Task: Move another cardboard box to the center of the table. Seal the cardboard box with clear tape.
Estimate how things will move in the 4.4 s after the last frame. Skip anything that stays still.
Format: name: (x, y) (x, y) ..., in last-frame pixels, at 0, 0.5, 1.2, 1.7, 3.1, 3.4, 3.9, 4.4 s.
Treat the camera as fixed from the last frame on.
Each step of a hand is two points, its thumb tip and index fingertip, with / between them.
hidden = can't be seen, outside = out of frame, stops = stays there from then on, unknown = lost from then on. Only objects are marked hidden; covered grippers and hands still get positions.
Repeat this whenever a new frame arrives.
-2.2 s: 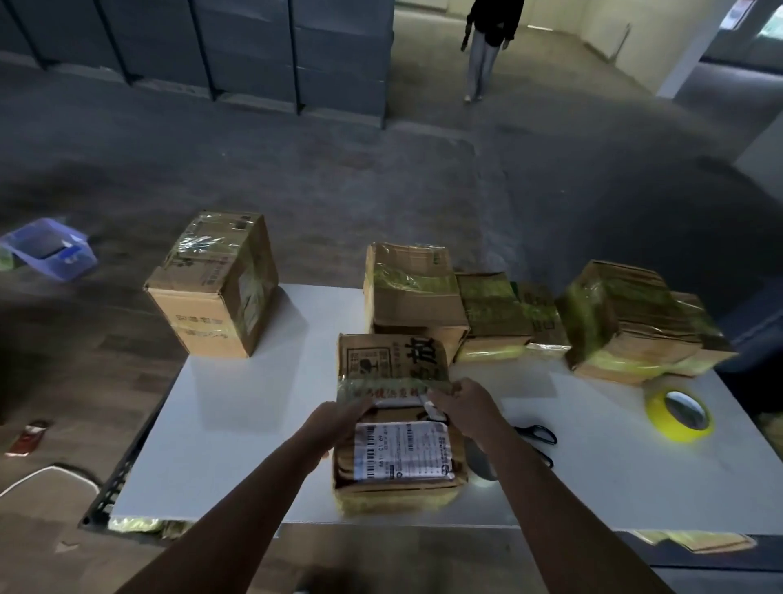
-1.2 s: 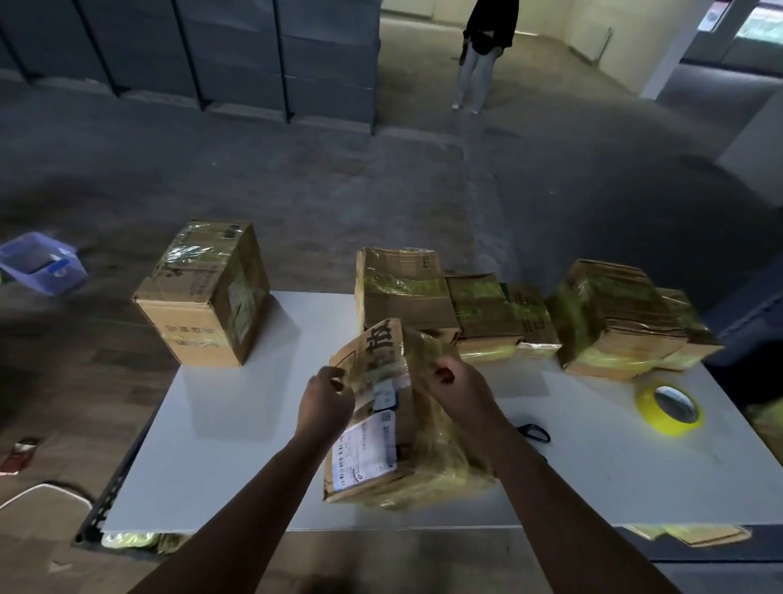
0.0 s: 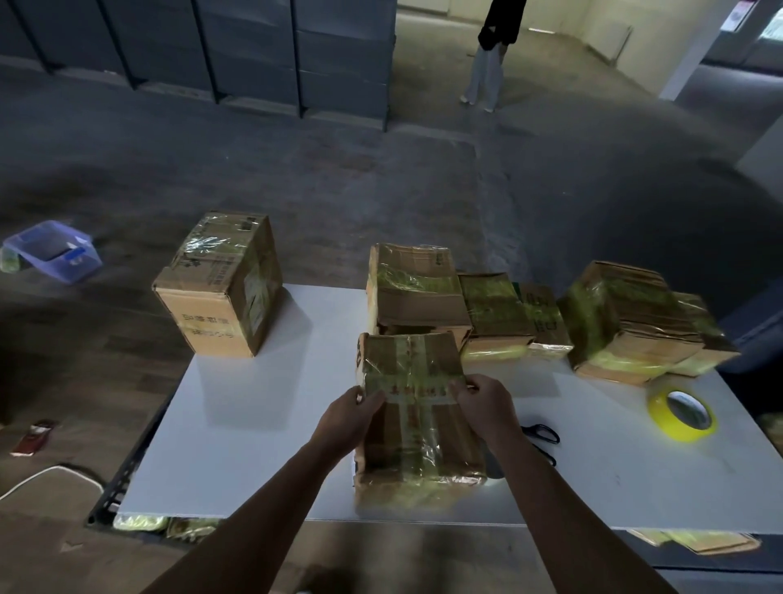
cardboard box with shipping label and black characters: (416, 416) (411, 408) (377, 407) (401, 407) (395, 410) stops
clear tape roll: (493, 465) (493, 465) (493, 465) (493, 465) (522, 455) (518, 454) (512, 359) (424, 326)
left hand: (382, 388)/(381, 400) (371, 383)/(358, 372) (361, 384)/(361, 390) (372, 391)/(375, 398) (471, 408)/(476, 410) (459, 404)/(464, 400) (433, 354)/(442, 352) (421, 332)/(433, 324)
right hand: (455, 378)/(456, 382) (462, 361)/(453, 372) (416, 393)/(425, 395) (412, 379)/(460, 378) (508, 440)/(512, 432) (498, 436)/(505, 431) (503, 357)/(512, 363) (445, 332)/(439, 330)

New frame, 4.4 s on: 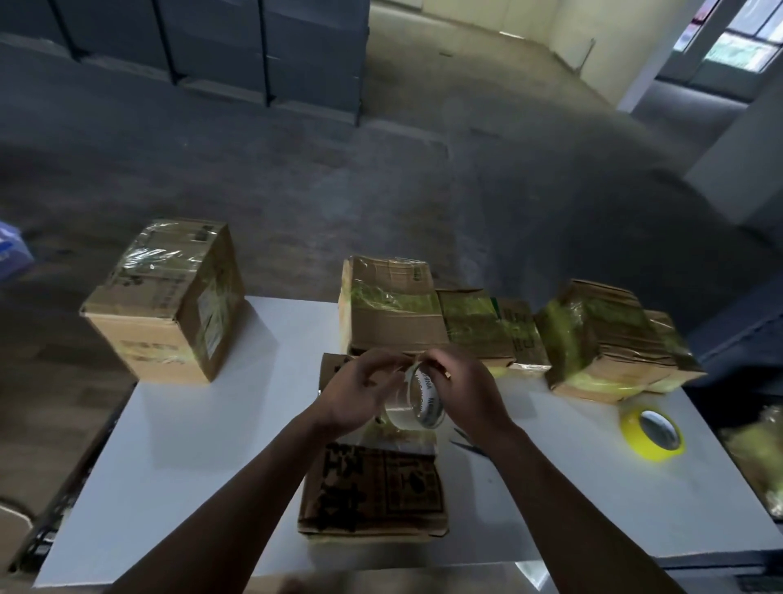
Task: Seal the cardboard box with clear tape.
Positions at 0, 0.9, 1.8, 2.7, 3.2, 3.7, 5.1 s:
clear tape roll: (414, 396) (421, 368) (394, 397) (318, 411) (321, 402) (352, 404) (455, 413)
left hand: (402, 369)/(414, 359) (358, 353)/(364, 368) (328, 388)/(331, 400) (305, 406)/(289, 419) (318, 407)/(324, 433) (328, 390)/(313, 399) (429, 464)/(400, 398)
right hand: (427, 367)/(420, 364) (424, 333)/(404, 339) (384, 351)/(410, 378) (335, 361)/(360, 390) (344, 362)/(356, 384) (365, 373)/(380, 399) (410, 372)/(440, 395)

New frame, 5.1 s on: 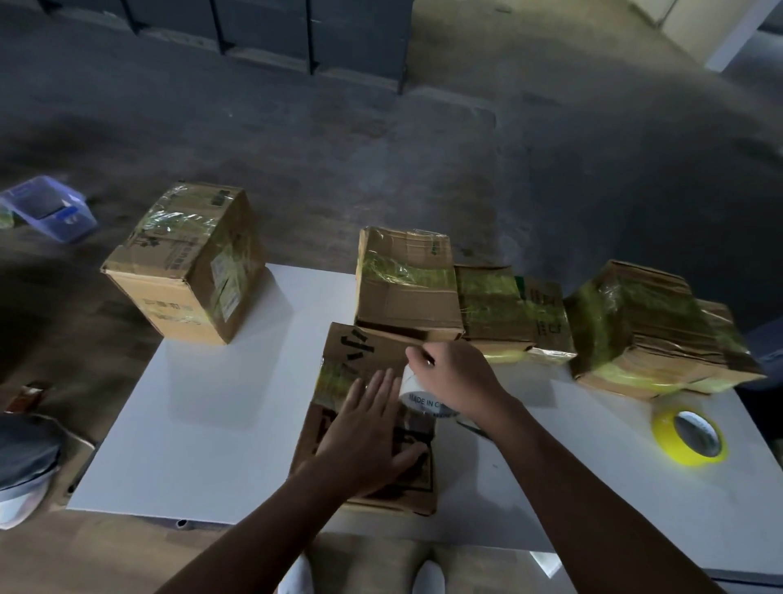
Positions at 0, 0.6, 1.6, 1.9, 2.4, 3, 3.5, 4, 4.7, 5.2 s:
cardboard box with shipping label and black characters: (365, 419) (367, 418) (353, 413) (378, 401) (358, 403) (337, 398) (339, 395) (332, 395) (336, 396) (331, 401)
clear tape roll: (427, 392) (461, 400) (449, 406) (429, 363) (437, 376) (383, 361) (400, 367) (401, 366) (429, 395) (416, 374)
left hand: (422, 442)/(400, 373) (433, 436)/(410, 372) (409, 418)/(430, 365) (381, 394)/(396, 335) (347, 391)/(362, 342) (360, 395)/(339, 337) (363, 401)/(341, 341) (392, 409)/(374, 346) (391, 400)/(366, 356) (365, 396)/(362, 331)
right hand: (409, 347)/(438, 374) (446, 367)/(479, 387) (443, 372)/(453, 399) (446, 330)/(460, 359) (430, 344)/(457, 372) (375, 329)/(398, 357) (391, 329)/(421, 357) (401, 339)/(414, 363) (415, 363)/(442, 388) (412, 331)/(437, 366)

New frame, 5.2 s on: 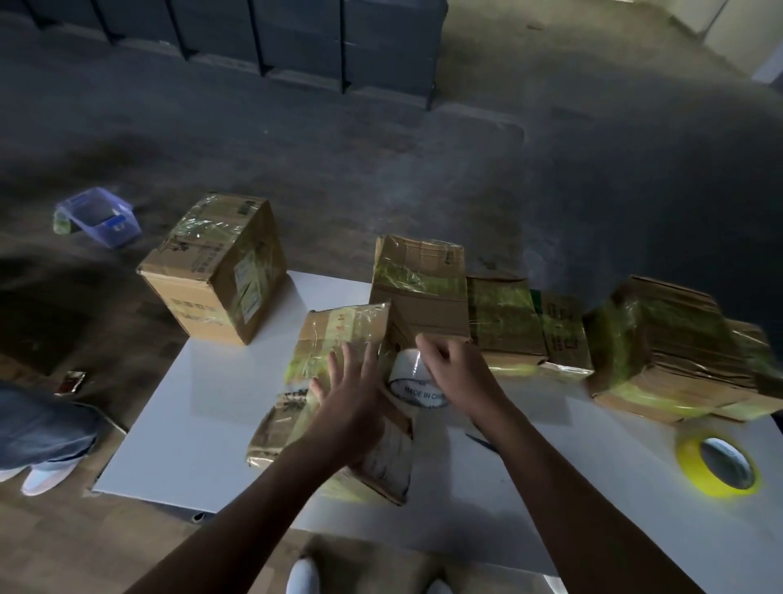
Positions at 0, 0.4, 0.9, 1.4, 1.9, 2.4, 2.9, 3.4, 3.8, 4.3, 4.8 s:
cardboard box with shipping label and black characters: (335, 402) (412, 428) (414, 430) (418, 428) (422, 429) (420, 428) stops
clear tape roll: (418, 380) (393, 376) (397, 375) (435, 383) (437, 388) (477, 394) (480, 389) (482, 388) (482, 388) (473, 368) (434, 335)
black-handled scissors: (485, 443) (485, 443) (485, 443) (485, 443) (485, 443) (485, 443) (485, 443) (534, 457) (539, 465) (534, 416) (438, 422)
left hand: (369, 399)/(369, 335) (364, 409)/(364, 355) (376, 420)/(372, 376) (408, 411)/(397, 359) (413, 417)/(403, 368) (417, 418)/(408, 369) (446, 408)/(434, 355) (421, 399)/(434, 367) (447, 397)/(445, 362) (461, 366)/(453, 344) (418, 330)/(414, 319)
right hand: (417, 338)/(439, 373) (393, 341)/(413, 375) (398, 335)/(424, 371) (425, 339)/(444, 372) (435, 345)/(447, 385) (466, 348)/(488, 382) (511, 356)/(510, 377) (534, 481)/(534, 458) (526, 485)/(530, 465) (513, 443)/(513, 416) (470, 441)/(475, 419)

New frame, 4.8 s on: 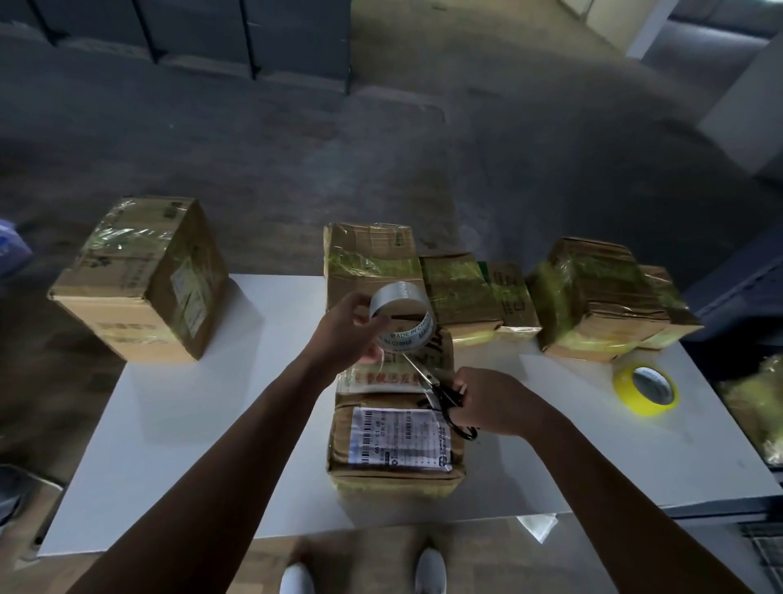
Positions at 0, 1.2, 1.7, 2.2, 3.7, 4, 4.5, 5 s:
clear tape roll: (401, 316) (352, 314) (354, 313) (353, 311) (347, 290) (338, 291) (361, 313) (449, 318)
black-handled scissors: (442, 393) (434, 342) (403, 327) (394, 335) (397, 324) (411, 309) (422, 338) (485, 367)
left hand: (385, 314)/(379, 304) (332, 314)/(342, 314) (331, 315)/(345, 316) (326, 316)/(343, 316) (328, 297)/(334, 272) (330, 307)/(296, 260) (347, 322)/(345, 297) (426, 307)/(422, 289)
right hand: (449, 411)/(449, 390) (457, 350)/(428, 338) (431, 316)/(399, 322) (417, 338)/(383, 326) (416, 331)/(398, 314) (416, 326)/(409, 300) (425, 358)/(423, 333) (482, 377)/(488, 358)

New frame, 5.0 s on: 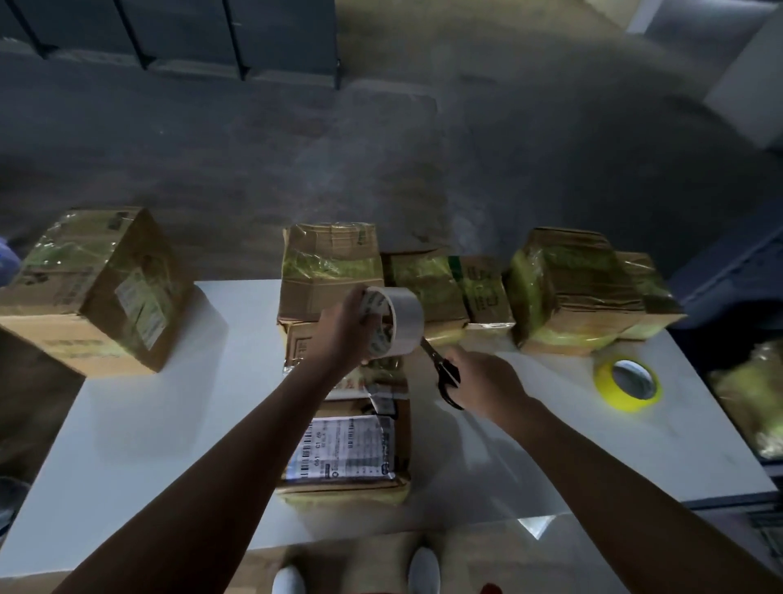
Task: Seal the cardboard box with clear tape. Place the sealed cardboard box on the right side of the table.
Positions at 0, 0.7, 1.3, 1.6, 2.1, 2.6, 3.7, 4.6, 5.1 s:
cardboard box with shipping label and black characters: (346, 414) (346, 414) (346, 414) (346, 414) (346, 414) (346, 414) (342, 410) (344, 411) (327, 410)
clear tape roll: (391, 322) (439, 369) (440, 367) (462, 375) (468, 389) hidden (451, 389) stops
black-handled scissors: (443, 370) (447, 430) (443, 429) (443, 429) (443, 429) (443, 429) hidden hidden hidden
left hand: (371, 311)/(369, 291) (423, 343)/(412, 353) (425, 337)/(411, 345) (445, 348)/(437, 364) (428, 345)/(429, 356) (370, 335)/(375, 358) (320, 356)/(314, 381) (317, 377)/(322, 405) (261, 368)/(270, 378)
right hand: (441, 380)/(448, 360) (445, 443)/(451, 416) (467, 369)/(456, 380) (472, 376)/(466, 388) (479, 393)/(479, 407) (430, 360)/(433, 376) (333, 348)/(393, 323) (337, 365)/(397, 325) (341, 353)/(382, 332)

